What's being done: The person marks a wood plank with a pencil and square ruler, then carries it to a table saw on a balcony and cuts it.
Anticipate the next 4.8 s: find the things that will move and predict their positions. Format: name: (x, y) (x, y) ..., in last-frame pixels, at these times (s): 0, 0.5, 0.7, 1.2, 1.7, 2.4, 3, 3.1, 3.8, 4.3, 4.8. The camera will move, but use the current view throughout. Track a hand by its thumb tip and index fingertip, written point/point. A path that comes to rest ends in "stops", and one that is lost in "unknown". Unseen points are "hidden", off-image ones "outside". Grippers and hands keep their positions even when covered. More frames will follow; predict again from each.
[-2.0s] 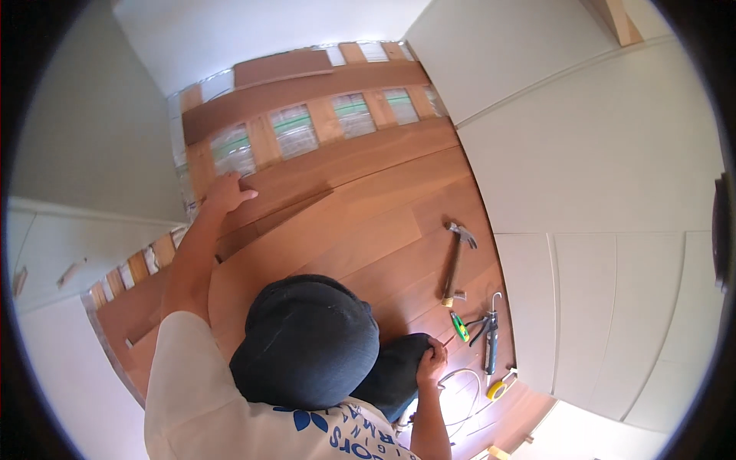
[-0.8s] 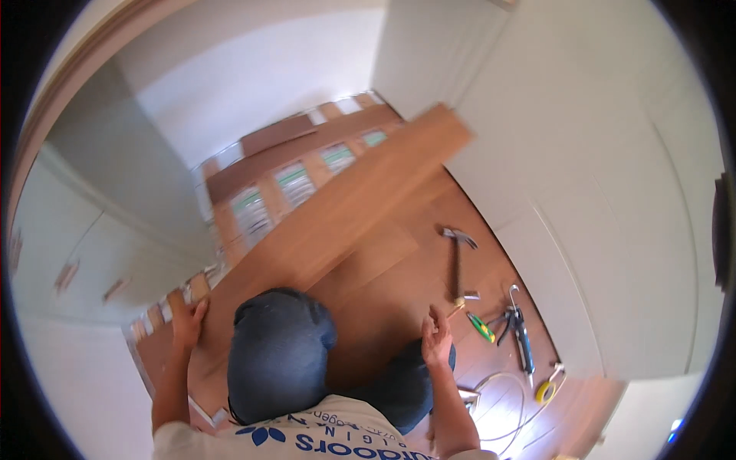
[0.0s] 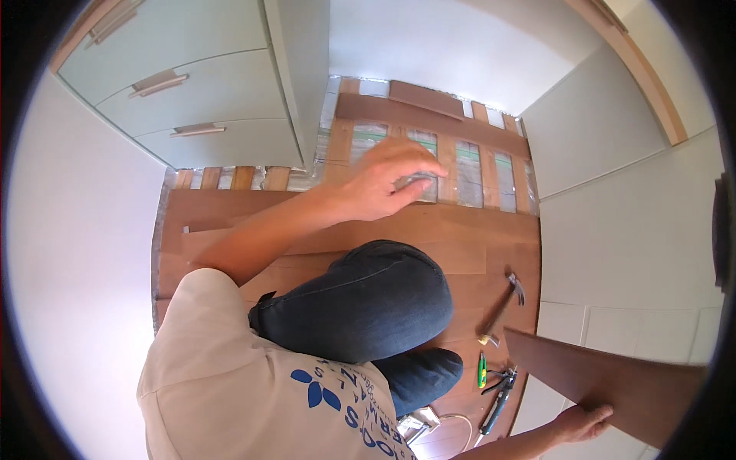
long brown wood plank: (609, 385) (459, 233) (412, 249) (428, 209) (432, 190) (439, 193) (449, 191) (448, 192) (450, 190) (435, 186) (435, 186)
red pencil: (485, 306) (481, 272) (479, 256) (487, 312) (466, 338) (466, 343) (466, 346) (465, 346) (457, 334) hidden hidden
left hand: (428, 189)/(442, 175) (465, 229)/(489, 203) (400, 223)/(386, 191) (344, 186)/(324, 191) (386, 165)/(365, 169) (398, 166)/(378, 168) (448, 175)/(449, 167) (456, 177)/(456, 172) (449, 177)/(453, 165) (334, 191)/(336, 184) (341, 203)/(333, 196)
right hand: (611, 408)/(618, 399) (494, 308)/(514, 295) (448, 286)/(464, 270) (466, 321)/(475, 309) (449, 344)/(454, 335) (452, 351)/(452, 342) (452, 355)/(451, 346) (452, 354)/(450, 345) (445, 342)/(446, 337) (444, 354)/(447, 343) (462, 358)/(462, 354)

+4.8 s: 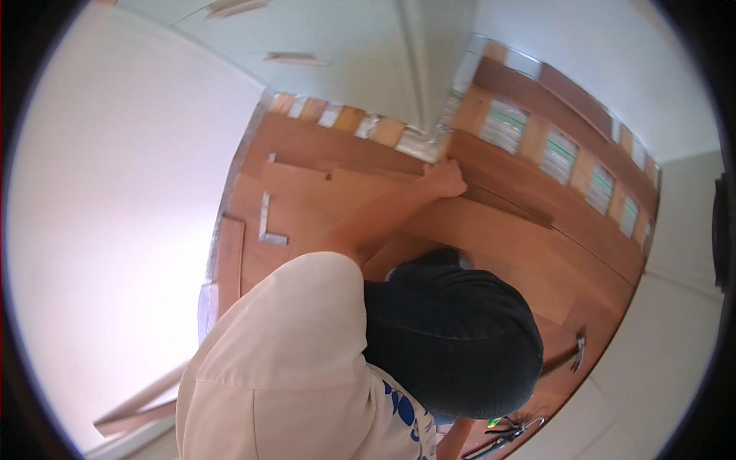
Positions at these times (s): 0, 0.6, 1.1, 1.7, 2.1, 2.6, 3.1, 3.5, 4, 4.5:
metal square ruler: (265, 222) (265, 222) (254, 213) (406, 236) (515, 252) (601, 265) (608, 251) (611, 251) stops
left hand: (458, 183)/(451, 171) (289, 221)/(279, 218) (283, 221)/(284, 227) (279, 201)/(279, 206) (469, 182)/(464, 183) (599, 226)/(604, 219) (597, 211)/(605, 206) (598, 213)/(604, 214) stops
right hand: (491, 400)/(493, 395) (496, 391)/(500, 386) (489, 389)/(493, 382) (485, 388)/(488, 383) (485, 390)/(489, 384) (482, 397)/(485, 390) (487, 389)/(489, 382) (488, 387)/(489, 380) (490, 386)/(501, 380) (492, 386)/(503, 380)

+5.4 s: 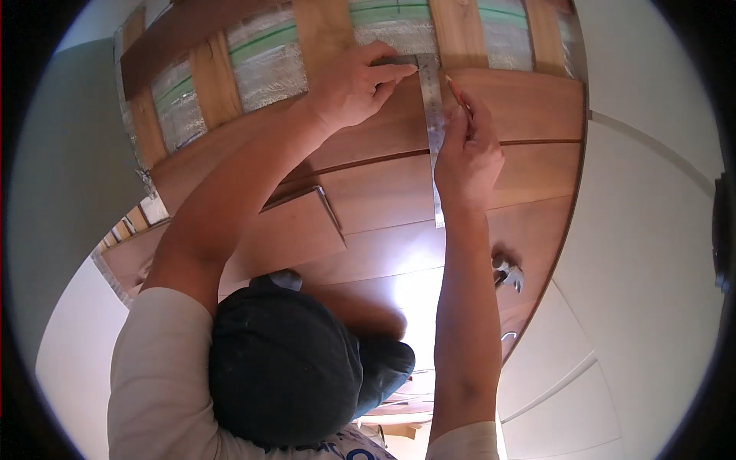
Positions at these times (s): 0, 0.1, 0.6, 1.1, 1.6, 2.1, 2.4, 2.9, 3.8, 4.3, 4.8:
long brown wood plank: (374, 135) (374, 135) (374, 135) (374, 135) (374, 135) (374, 135) (374, 135) (374, 135) (374, 135) (374, 135) (325, 110)
second brown wood plank: (282, 236) (282, 236) (282, 236) (282, 236) (282, 236) (282, 236) (282, 236) (282, 236) (248, 195) (257, 191) (257, 191)
red pencil: (455, 92) (450, 88) (441, 84) (443, 91) (451, 160) (451, 152) (459, 52) (468, 205) (437, 277) (425, 302) (409, 304)
metal square ruler: (432, 109) (430, 109) (429, 108) (430, 110) (433, 129) (434, 126) (429, 128) (440, 153) (438, 308) stops
left hand: (389, 77)/(411, 69) (390, 79)/(412, 69) (391, 80)/(414, 71) (389, 80)/(414, 70) (390, 79)/(411, 72) (392, 78)/(413, 69) (392, 80)/(414, 72) (387, 118)/(402, 102) (176, 281)/(171, 271) (185, 244)/(167, 219) (210, 150)/(198, 124)
right hand: (459, 115)/(457, 97) (456, 105)/(454, 89) (450, 104)/(445, 88) (453, 109)/(450, 94) (463, 180)/(457, 159) (460, 174)/(458, 153) (451, 88)/(455, 70) (430, 219)/(468, 201) (445, 300)/(465, 295) (406, 306)/(431, 295) (396, 312)/(413, 302)

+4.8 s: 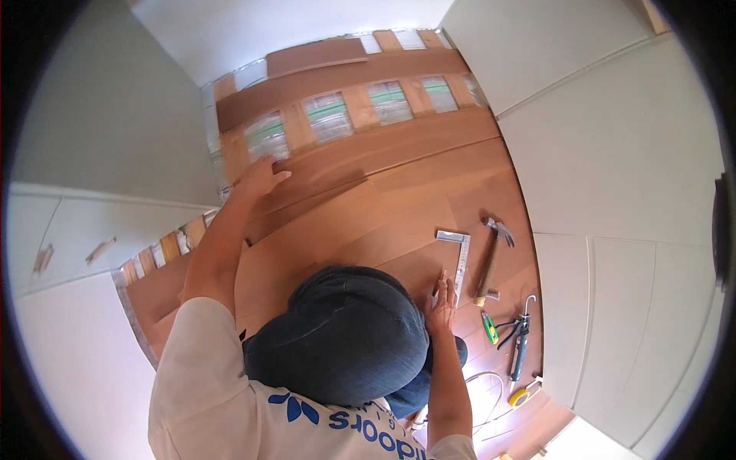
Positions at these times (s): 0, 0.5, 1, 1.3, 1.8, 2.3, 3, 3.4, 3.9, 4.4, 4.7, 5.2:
long brown wood plank: (362, 149) (372, 152) (332, 248) (305, 267) (296, 258) (316, 247) (330, 216) (348, 192) (362, 187) outside hidden hidden
second brown wood plank: (311, 236) (311, 236) (303, 232) (299, 229) (292, 225) (269, 238) (367, 204) (360, 201) (349, 195) (423, 362) outside outside
left hand: (287, 174)/(275, 160) (284, 153)/(272, 162) (212, 279)/(209, 292) (199, 307)/(198, 311) (232, 275)/(217, 255) (233, 280)/(223, 267) (260, 243)/(258, 235) (260, 233)/(264, 234) (274, 202)/(263, 212) outside/(293, 417) unknown
right hand: (432, 295)/(442, 277) (424, 291)/(435, 275) (414, 235)/(394, 227) (360, 264)/(340, 263) (345, 274)/(332, 270) (319, 261)/(309, 256) (338, 227)/(325, 225) (332, 210)/(335, 212) (381, 181)/(373, 201) outside unknown

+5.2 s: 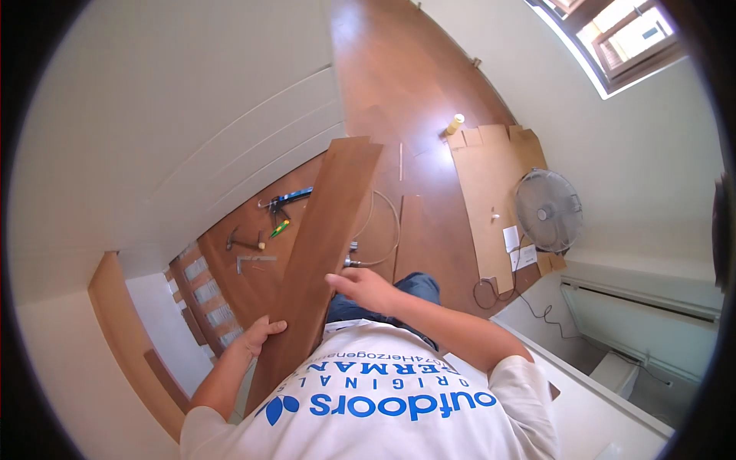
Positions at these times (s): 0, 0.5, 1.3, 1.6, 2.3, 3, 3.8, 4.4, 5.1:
long brown wood plank: (308, 276) (428, 198) (405, 26) outside outside outside (140, 53) (95, 116) (73, 159)
left hand: (290, 324)/(292, 313) (422, 212)/(414, 225) (404, 24)/(403, 41) outside/(383, 7) outside outside (145, 35)/(158, 38) (98, 98)/(106, 98) (72, 151)/(79, 149)
right hand: (329, 277)/(337, 292) (532, 216)/(531, 224) (530, 128)/(531, 135) (481, 25)/(481, 28) outside outside (152, 32)/(154, 32) (141, 64)/(144, 64) (83, 126)/(85, 127)

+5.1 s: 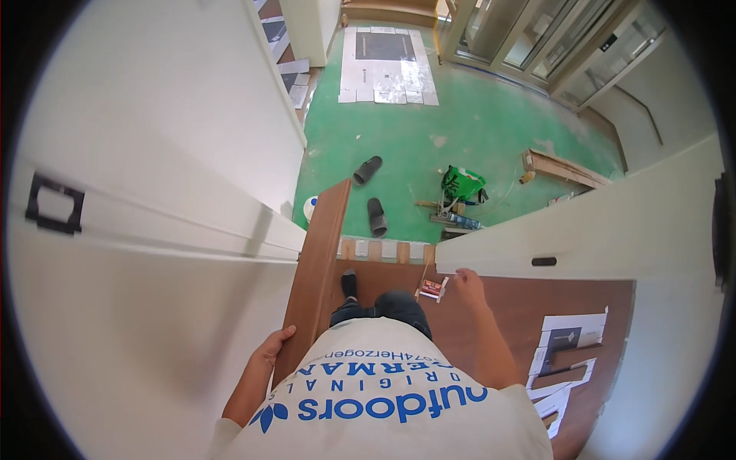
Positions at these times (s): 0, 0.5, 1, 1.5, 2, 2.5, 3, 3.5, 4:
long brown wood plank: (313, 282) (335, 224) (361, 196) (367, 178) (325, 139) (306, 103) (338, 67) (413, 30) (483, 32)
left hand: (297, 325)/(302, 332) (321, 259)/(320, 274) (344, 221)/(345, 237) (349, 199)/(348, 216) (312, 153)/(316, 171) (294, 118)/(300, 136) (322, 75)/(324, 91) (393, 22)/(391, 35) (468, 19)/(460, 27)
right hand: (457, 275)/(459, 270) (484, 262)/(490, 252) (484, 260)/(494, 249) (475, 256)/(483, 247) (451, 159)/(455, 150) (439, 144)/(443, 144) (441, 123)/(443, 127) (486, 107)/(487, 112) (488, 116)/(488, 119)

